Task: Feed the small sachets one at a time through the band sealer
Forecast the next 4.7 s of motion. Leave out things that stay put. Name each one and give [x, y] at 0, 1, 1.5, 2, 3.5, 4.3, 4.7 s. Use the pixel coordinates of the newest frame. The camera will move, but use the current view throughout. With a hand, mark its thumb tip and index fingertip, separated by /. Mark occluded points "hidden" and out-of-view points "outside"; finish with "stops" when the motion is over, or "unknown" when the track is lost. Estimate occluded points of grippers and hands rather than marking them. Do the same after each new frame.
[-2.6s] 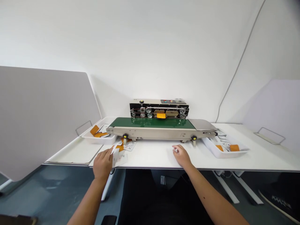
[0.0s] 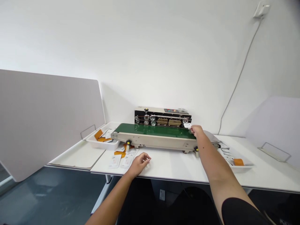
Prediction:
white printed sachet: [187, 125] [169, 124] [169, 124] [169, 124] hidden hidden hidden
left hand: [150, 160]/[150, 159] [130, 160]/[129, 153] [130, 157]/[130, 148] [130, 160]/[129, 153] [158, 160]/[156, 154] [159, 155]/[159, 156] [160, 155]/[158, 154]
right hand: [188, 124]/[190, 125] [165, 164]/[162, 165] [145, 162]/[148, 150] [134, 158]/[139, 148] [163, 165]/[162, 155] [166, 162]/[163, 160] [168, 159]/[165, 158]

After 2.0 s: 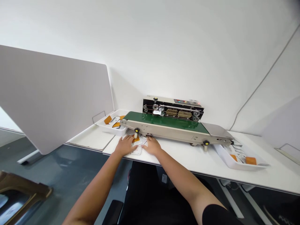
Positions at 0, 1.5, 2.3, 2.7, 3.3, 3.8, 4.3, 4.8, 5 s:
white printed sachet: hidden [177, 152] [174, 150] [175, 147] [221, 119] [201, 116] stops
left hand: [137, 146]/[135, 139] [164, 149]/[162, 143] [166, 144]/[165, 145] [167, 145]/[164, 143] [165, 143]/[164, 143] [164, 147]/[165, 145] [161, 150]/[165, 148] [165, 144]/[165, 144] [164, 142]/[165, 141]
right hand: [141, 145]/[146, 136] [168, 154]/[168, 145] [172, 152]/[169, 150] [174, 149]/[171, 147] [211, 122]/[210, 121] [203, 121]/[203, 119] [170, 149]/[169, 142] stops

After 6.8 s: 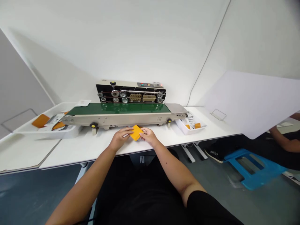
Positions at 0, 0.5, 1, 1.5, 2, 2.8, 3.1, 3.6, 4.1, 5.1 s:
orange sachet: [136, 133] [162, 104] [160, 101] [146, 99] [146, 99] [146, 99] [146, 99] [146, 99] [146, 99] hidden
orange sachet: [138, 130] [138, 130] [138, 130] [138, 130] [136, 135] [149, 127] [142, 133] [133, 131] [166, 101] [145, 103]
left hand: [131, 134]/[133, 132] [131, 133]/[132, 127] [131, 133]/[132, 129] [132, 135]/[133, 130] [137, 141]/[138, 131] [134, 136]/[133, 128] [134, 137]/[134, 129] [133, 135]/[132, 134] stops
right hand: [139, 134]/[140, 131] [170, 107]/[171, 105] [163, 101]/[165, 100] [161, 107]/[162, 104] [137, 140]/[135, 131] [152, 127]/[152, 126] [146, 130]/[146, 130] [139, 131]/[140, 131] [170, 104]/[172, 104] unknown

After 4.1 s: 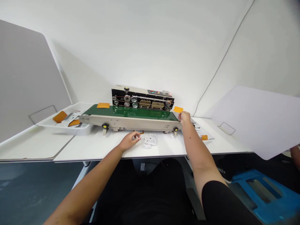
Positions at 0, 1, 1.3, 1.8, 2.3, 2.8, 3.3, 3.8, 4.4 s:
orange sachet: [178, 109] [116, 107] [94, 106] stops
white printed sachet: [147, 145] [147, 145] [147, 145] [146, 143] [165, 135] [171, 114] [166, 109] [116, 103] [116, 103]
white printed sachet: [153, 139] [153, 139] [153, 139] [153, 139] [153, 139] [153, 139] [153, 139] [150, 143] [159, 138]
white printed sachet: [147, 139] [147, 139] [147, 139] [147, 139] [147, 139] [147, 139] [147, 139] [144, 143] [143, 134]
left hand: [140, 138]/[140, 136] [140, 138]/[140, 137] [140, 138]/[140, 138] [143, 149]/[146, 139] [144, 146]/[146, 141] [143, 146]/[146, 140] [142, 146]/[145, 139] [144, 147]/[146, 141] [135, 132]/[136, 135]

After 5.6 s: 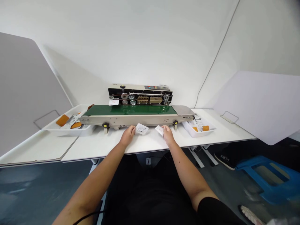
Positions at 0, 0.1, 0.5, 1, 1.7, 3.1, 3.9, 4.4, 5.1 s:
white printed sachet: [160, 130] [160, 129] [161, 129] [178, 103] [175, 105] [146, 102] stops
white printed sachet: [142, 129] [142, 129] [142, 130] [142, 130] [142, 130] [151, 131] [170, 103] [158, 103] [158, 103]
left hand: [135, 129]/[135, 132] [135, 129]/[135, 132] [135, 129]/[135, 132] [135, 129]/[135, 132] [135, 130]/[136, 132] [140, 134]/[142, 133] [142, 137]/[142, 130] [143, 140]/[145, 132] [144, 140]/[142, 126]
right hand: [164, 126]/[161, 128] [164, 126]/[160, 129] [162, 127]/[163, 125] [180, 104]/[181, 105] [177, 104]/[176, 105] [151, 133]/[151, 132] [172, 103]/[172, 102] [147, 133]/[145, 127] [144, 140]/[144, 126]

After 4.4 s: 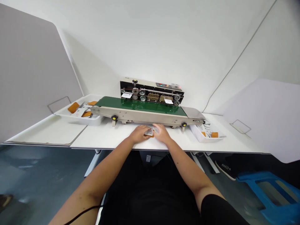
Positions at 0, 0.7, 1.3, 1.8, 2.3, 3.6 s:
white printed sachet: [149, 132] [148, 130] [153, 132] [169, 119] [185, 104] [154, 99]
orange sachet: [149, 136] hidden hidden [147, 133] [147, 135] [150, 129]
left hand: [149, 137]/[151, 129] [151, 138]/[150, 123] [150, 138]/[154, 133] [150, 137]/[152, 128] [150, 138]/[152, 132] [148, 131]/[145, 129]
right hand: [154, 131]/[153, 124] [151, 138]/[152, 124] [155, 132]/[154, 126] [173, 120]/[173, 115] [184, 105]/[186, 103] [153, 133]/[152, 131]

